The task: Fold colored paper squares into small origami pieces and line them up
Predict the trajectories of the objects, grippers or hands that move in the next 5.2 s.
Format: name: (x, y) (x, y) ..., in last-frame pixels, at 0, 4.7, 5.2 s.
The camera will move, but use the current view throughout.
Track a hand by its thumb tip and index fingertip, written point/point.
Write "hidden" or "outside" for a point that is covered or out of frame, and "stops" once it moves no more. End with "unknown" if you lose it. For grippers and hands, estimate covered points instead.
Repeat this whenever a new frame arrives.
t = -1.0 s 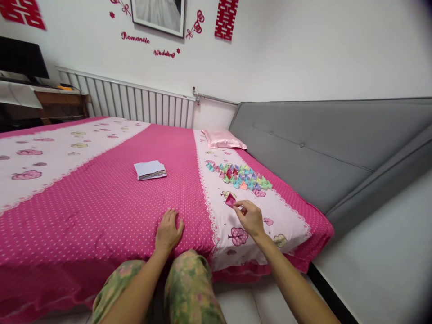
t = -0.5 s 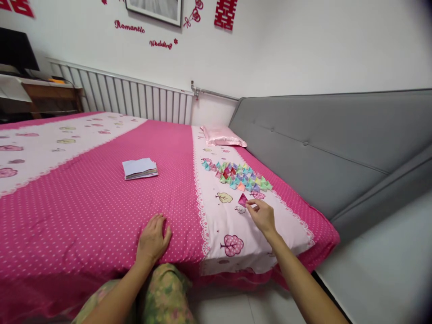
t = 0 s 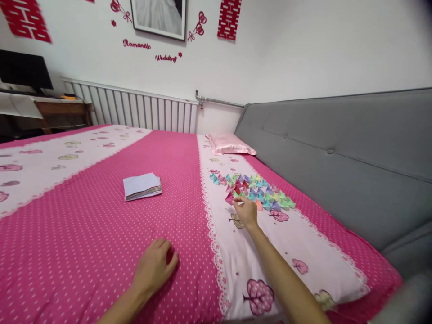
magenta origami piece: (229, 198) (220, 190) (220, 190)
lavender paper square: (141, 184) (142, 184) (171, 185)
left hand: (175, 251)/(172, 256) (148, 191)/(149, 190) (176, 192)/(177, 192)

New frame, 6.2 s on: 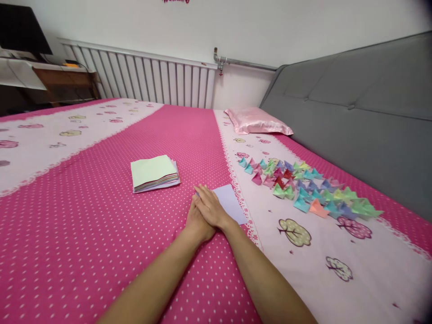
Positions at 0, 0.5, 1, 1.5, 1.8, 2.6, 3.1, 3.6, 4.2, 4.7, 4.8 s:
lavender paper square: (225, 205) (218, 208) (220, 209) (211, 211) stops
left hand: (216, 218)/(218, 198) (223, 214)/(211, 196) (194, 190)/(194, 182) (230, 211)/(228, 194) (226, 213)/(219, 198) (202, 199)/(196, 187) (202, 199)/(196, 188) unknown
right hand: (194, 197)/(195, 187) (221, 207)/(224, 193) (241, 197)/(238, 188) (230, 204)/(233, 191) (229, 206)/(232, 191) (225, 204)/(223, 184) unknown

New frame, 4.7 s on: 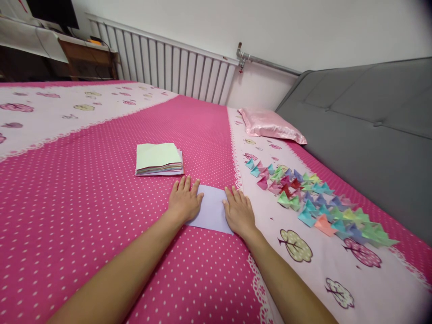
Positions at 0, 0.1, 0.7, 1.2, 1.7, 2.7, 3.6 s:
left hand: (203, 193)/(197, 180) (203, 193)/(198, 180) (211, 191)/(207, 175) (227, 217)/(225, 200) (215, 203)/(210, 188) (202, 195)/(199, 182) unknown
right hand: (225, 200)/(227, 189) (227, 200)/(227, 189) (235, 199)/(230, 189) (234, 199)/(230, 189) (235, 199)/(230, 189) (202, 221)/(201, 193) (211, 208)/(216, 191)

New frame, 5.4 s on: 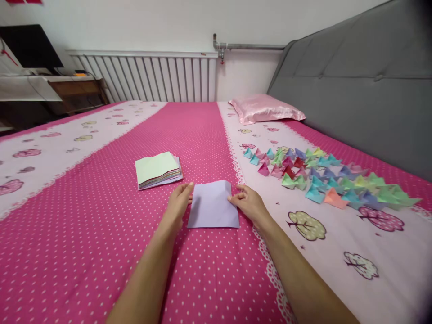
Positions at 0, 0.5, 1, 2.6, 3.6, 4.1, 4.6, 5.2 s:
lavender paper square: (213, 204) (215, 200) (214, 200) (223, 188) (225, 203) (219, 197) (218, 199) (221, 200)
left hand: (194, 184)/(194, 187) (198, 185)/(205, 188) (209, 197)/(209, 192) (220, 192)/(224, 186) (225, 202)/(230, 208) (213, 198)/(215, 200) (205, 193)/(198, 185) (220, 213)/(220, 194)
right hand: (229, 196)/(234, 185) (231, 192)/(231, 185) (231, 189)/(229, 184) (224, 194)/(222, 186) (222, 194)/(221, 190) (234, 183)/(235, 182) (229, 190)/(233, 184) (208, 209)/(208, 188)

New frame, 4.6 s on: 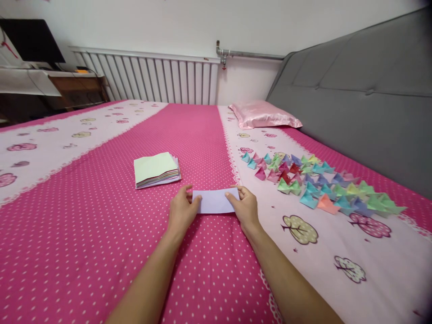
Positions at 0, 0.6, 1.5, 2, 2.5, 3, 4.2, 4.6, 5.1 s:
left hand: (202, 195)/(196, 186) (216, 215)/(217, 196) (213, 215)/(202, 196) (218, 215)/(196, 194) (209, 202)/(191, 190) (198, 203)/(192, 185) (186, 192)/(190, 179) (204, 204)/(193, 191) (205, 197)/(198, 182)
right hand: (226, 193)/(230, 187) (205, 210)/(206, 189) (209, 208)/(219, 193) unknown

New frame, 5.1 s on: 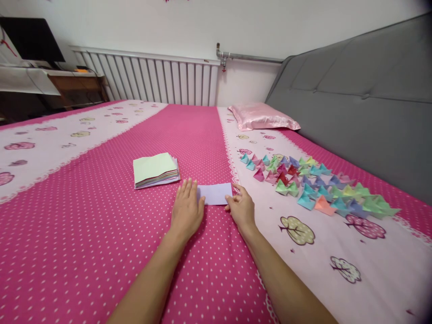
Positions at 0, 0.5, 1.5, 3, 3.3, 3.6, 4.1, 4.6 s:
lavender paper square: (212, 194) (212, 196) (211, 197) (213, 195) (212, 188) (210, 185) (201, 187) (197, 188)
left hand: (204, 197)/(197, 183) (215, 211)/(212, 195) (210, 212)/(205, 194) (197, 196)/(195, 196) (191, 184)/(192, 182) (195, 184)/(198, 182) (202, 188)/(203, 182) (198, 191)/(198, 185)
right hand: (227, 195)/(231, 184) (230, 193)/(235, 179) (207, 209)/(211, 194) (228, 194)/(231, 184) (227, 190)/(227, 183) (229, 188)/(228, 180) (222, 194)/(232, 173) (222, 205)/(207, 189)

